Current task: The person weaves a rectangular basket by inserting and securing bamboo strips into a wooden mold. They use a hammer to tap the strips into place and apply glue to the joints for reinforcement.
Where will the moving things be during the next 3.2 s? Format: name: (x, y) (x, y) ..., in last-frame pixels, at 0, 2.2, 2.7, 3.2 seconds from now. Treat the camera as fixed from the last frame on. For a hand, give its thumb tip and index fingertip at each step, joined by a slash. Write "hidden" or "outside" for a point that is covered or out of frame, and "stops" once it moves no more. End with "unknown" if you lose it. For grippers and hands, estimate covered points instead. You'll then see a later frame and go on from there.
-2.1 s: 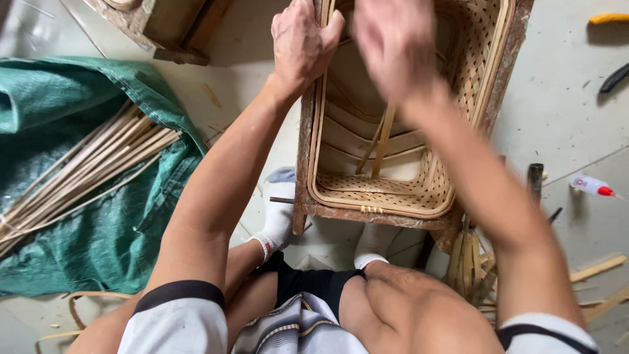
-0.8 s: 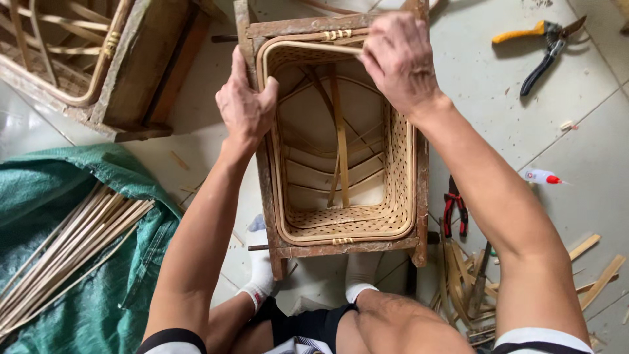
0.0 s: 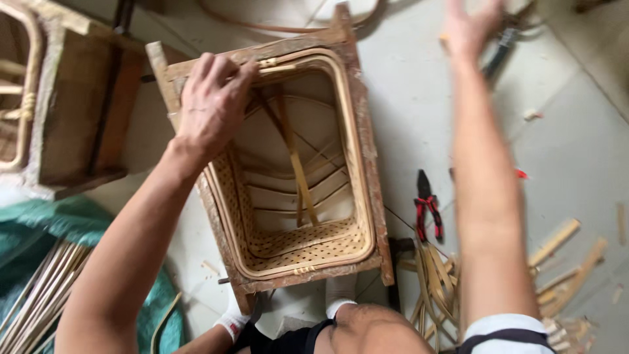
pruning shears with yellow and black handles: (501, 37) (270, 106) (441, 93) (428, 106)
left hand: (236, 87)/(251, 61) (236, 77)/(246, 58) (260, 77)/(261, 73) (261, 89)/(250, 72)

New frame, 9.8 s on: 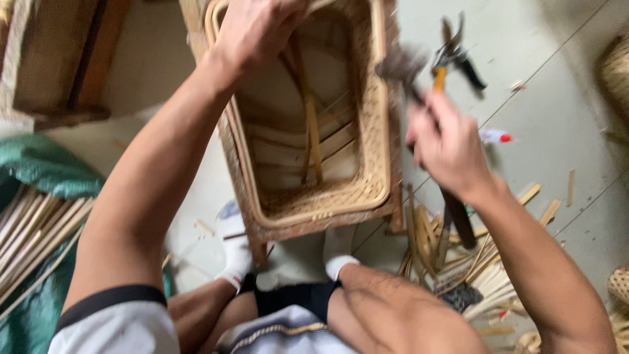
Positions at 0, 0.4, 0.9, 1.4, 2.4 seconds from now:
dark hammer: (430, 133) (446, 67) (420, 128) (424, 143) (424, 143)
long bamboo rim strip: hidden (240, 131) (242, 133) (243, 137) (249, 151)
right hand: (415, 118)/(408, 111) outside/(415, 10) (408, 111)/(415, 102) (378, 42)/(359, 51) (261, 115)/(262, 107)

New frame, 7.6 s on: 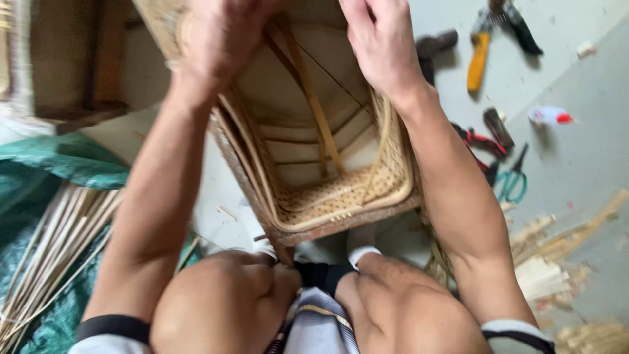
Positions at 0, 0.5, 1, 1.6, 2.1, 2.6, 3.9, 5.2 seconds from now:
wooden mold with woven basket: hidden (303, 102) (289, 104) (323, 129) (266, 97) (293, 120) (317, 113) (302, 126)
dark hammer: (429, 69) (429, 69) (429, 69) (429, 69) (429, 69) (508, 88) (283, 132) (510, 210)
long bamboo rim strip: hidden (246, 142) (229, 146) (288, 193) (288, 193) (288, 193) (288, 193) (285, 211)
arched bamboo brace strip: (385, 113) (374, 104) (364, 110) (318, 66) stops
right hand: outside/(351, 18) (308, 19)/outside (293, 28)/(291, 22) (369, 241)/(379, 237) (467, 113)/(464, 108) (480, 68)/(483, 67) (264, 86)/(253, 110) (472, 202)/(465, 175)

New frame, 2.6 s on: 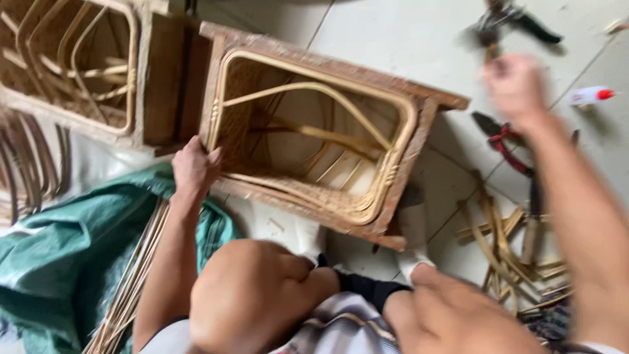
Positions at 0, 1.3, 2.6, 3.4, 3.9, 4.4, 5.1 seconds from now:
wooden mold with woven basket: (313, 136) (321, 120) (303, 129) (282, 134) (294, 139) (288, 122) (307, 124)
dark hammer: (503, 79) (266, 115) (491, 182) (434, 168) stops
long bamboo rim strip: (290, 192) (290, 192) (283, 200) (282, 198) (288, 193) (298, 191) (302, 186)
left hand: (221, 150)/(205, 152) (228, 116)/(203, 100) (312, 228)/(321, 186) (301, 222)/(311, 198) (294, 220)/(304, 192) (322, 215)/(327, 177) (316, 205)/(329, 170)
right hand: (491, 71)/(496, 70) (251, 86)/(252, 110) (463, 190)/(455, 163) (435, 179)/(442, 169) (540, 198)/(552, 194) outside (537, 218)/(558, 208)

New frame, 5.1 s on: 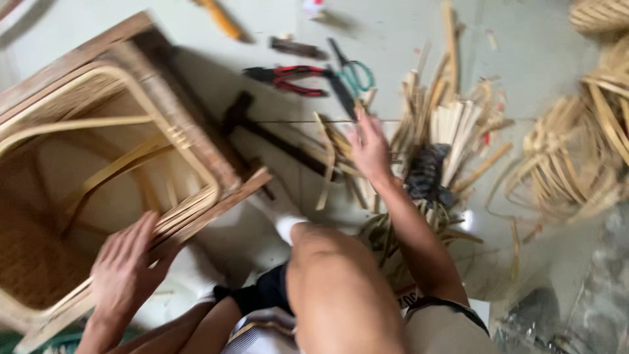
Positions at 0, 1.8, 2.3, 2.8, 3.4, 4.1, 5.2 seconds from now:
wooden mold with woven basket: (93, 187) (1, 255) (83, 198) (56, 198) (25, 203) (81, 172) (96, 172)
arched bamboo brace strip: hidden hidden (102, 180) (96, 162) (98, 161) (78, 160) (78, 160)
left hand: (171, 249)/(153, 212) (55, 242)/(36, 213) (17, 288)/outside (15, 282)/outside (6, 289)/outside (35, 262)/(10, 270) (65, 265)/outside

